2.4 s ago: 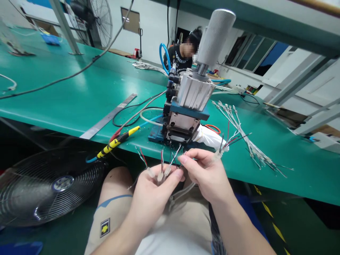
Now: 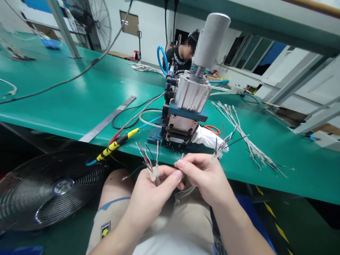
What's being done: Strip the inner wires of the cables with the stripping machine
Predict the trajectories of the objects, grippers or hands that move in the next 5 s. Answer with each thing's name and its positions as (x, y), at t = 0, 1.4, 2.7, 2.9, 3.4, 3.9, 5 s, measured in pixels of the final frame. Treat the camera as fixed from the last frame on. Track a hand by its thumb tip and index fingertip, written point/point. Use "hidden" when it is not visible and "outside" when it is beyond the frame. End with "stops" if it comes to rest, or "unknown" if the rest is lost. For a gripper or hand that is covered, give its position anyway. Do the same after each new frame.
larger bunch of grey cables: (155, 174) (156, 162) (158, 169) (156, 168) (157, 170) (151, 173) (155, 178)
left hand: (181, 172)/(182, 187) (178, 158)/(178, 170) (181, 165)/(183, 176) (181, 166)/(182, 178) (182, 170)/(182, 184) (177, 174)/(175, 190) (180, 178)/(181, 193)
right hand: (176, 161)/(177, 173) (182, 151)/(179, 154) (181, 155)/(181, 163) (180, 156)/(178, 163) (179, 160)/(177, 167) (181, 167)/(185, 174) (180, 165)/(180, 171)

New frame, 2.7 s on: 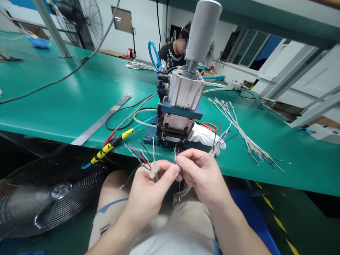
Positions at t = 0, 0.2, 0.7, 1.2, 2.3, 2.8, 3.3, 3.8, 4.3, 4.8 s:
larger bunch of grey cables: (153, 171) (151, 170) (152, 172) (146, 175) (151, 180) (150, 179) (146, 178) (148, 176) (149, 177) (146, 151)
smaller bunch of grey cables: (212, 154) (213, 154) (212, 153) (215, 161) (210, 159) (211, 156) (211, 156) (210, 153) (214, 153) (215, 154)
left hand: (177, 166)/(179, 176) (177, 166)/(179, 178) (178, 170)/(179, 184) (173, 174)/(172, 192) (177, 178)/(178, 194) (176, 175)/(178, 188) (172, 173)/(174, 183) (174, 172)/(176, 184) (174, 173)/(177, 189) (172, 145)/(173, 153)
right hand: (176, 155)/(178, 164) (176, 156)/(174, 163) (175, 161)/(173, 167) (177, 168)/(181, 175) (176, 166)/(177, 171) (176, 157)/(178, 166) (173, 160)/(175, 168) (172, 158)/(170, 165) (176, 154)/(182, 162) (184, 148)/(183, 147)

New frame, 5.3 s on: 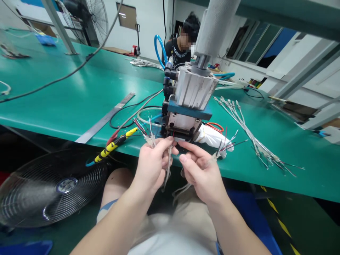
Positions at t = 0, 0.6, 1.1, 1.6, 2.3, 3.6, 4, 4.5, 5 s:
larger bunch of grey cables: (152, 143) (151, 142) (151, 142) (152, 142) (151, 141) (152, 150) (152, 178) (152, 183) (156, 188)
smaller bunch of grey cables: (215, 157) (206, 153) (207, 152) (208, 152) (207, 152) (215, 163) (222, 178) (231, 186) (238, 192)
left hand: (174, 137)/(175, 144) (175, 138)/(171, 147) (175, 138)/(172, 146) (176, 138)/(172, 147) (176, 138)/(172, 145) (176, 145)/(176, 154) (177, 176)/(179, 190) (181, 180)/(182, 197) (178, 195)/(183, 200)
right hand: (180, 155)/(178, 143) (171, 155)/(172, 137) (172, 156)/(171, 137) (172, 155)/(172, 137) (171, 155)/(171, 136) (178, 161)/(177, 144) (181, 171)/(176, 167) (183, 181)/(178, 188) (185, 183)/(183, 189)

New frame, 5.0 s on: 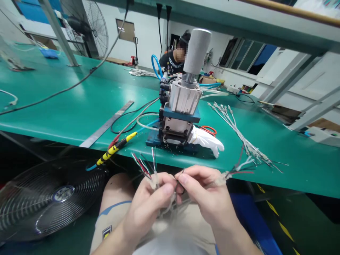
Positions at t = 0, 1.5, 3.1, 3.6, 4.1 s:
larger bunch of grey cables: (154, 182) (131, 130) (151, 132) (149, 130) (102, 194)
smaller bunch of grey cables: (221, 180) (222, 130) hidden (198, 147) (257, 164)
left hand: (173, 186)/(178, 192) (148, 117)/(154, 114) (168, 123)/(167, 123) (169, 123)/(169, 127) (127, 169)/(135, 159)
right hand: (178, 176)/(177, 181) (216, 109)/(201, 118) unknown

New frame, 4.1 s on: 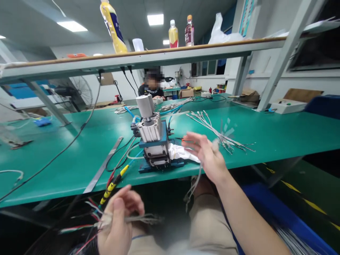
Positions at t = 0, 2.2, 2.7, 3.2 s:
larger bunch of grey cables: (109, 221) (209, 206) (329, 253) (305, 134)
smaller bunch of grey cables: (207, 157) hidden hidden outside
left hand: (123, 196)/(130, 186) outside/(220, 204) outside (239, 120)/(245, 109)

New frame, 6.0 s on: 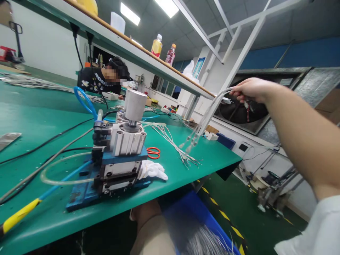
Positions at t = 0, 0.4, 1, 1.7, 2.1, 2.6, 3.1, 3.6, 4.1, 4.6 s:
larger bunch of grey cables: (214, 106) (210, 98) (177, 151) hidden hidden hidden hidden hidden hidden hidden
smaller bunch of grey cables: hidden hidden hidden (148, 245) (142, 251) (154, 231) (199, 233) (168, 247) (156, 225) (166, 227)
single grey cable: hidden hidden hidden hidden hidden outside outside outside outside (128, 253)
right hand: (237, 84)/(230, 98) (223, 73)/(217, 76) (180, 151)/(182, 152) (137, 246)/(129, 244) (135, 254)/(140, 248) (145, 229)/(146, 230) (177, 223)/(165, 230) outside (130, 239)/(132, 242) (130, 240)/(131, 250)

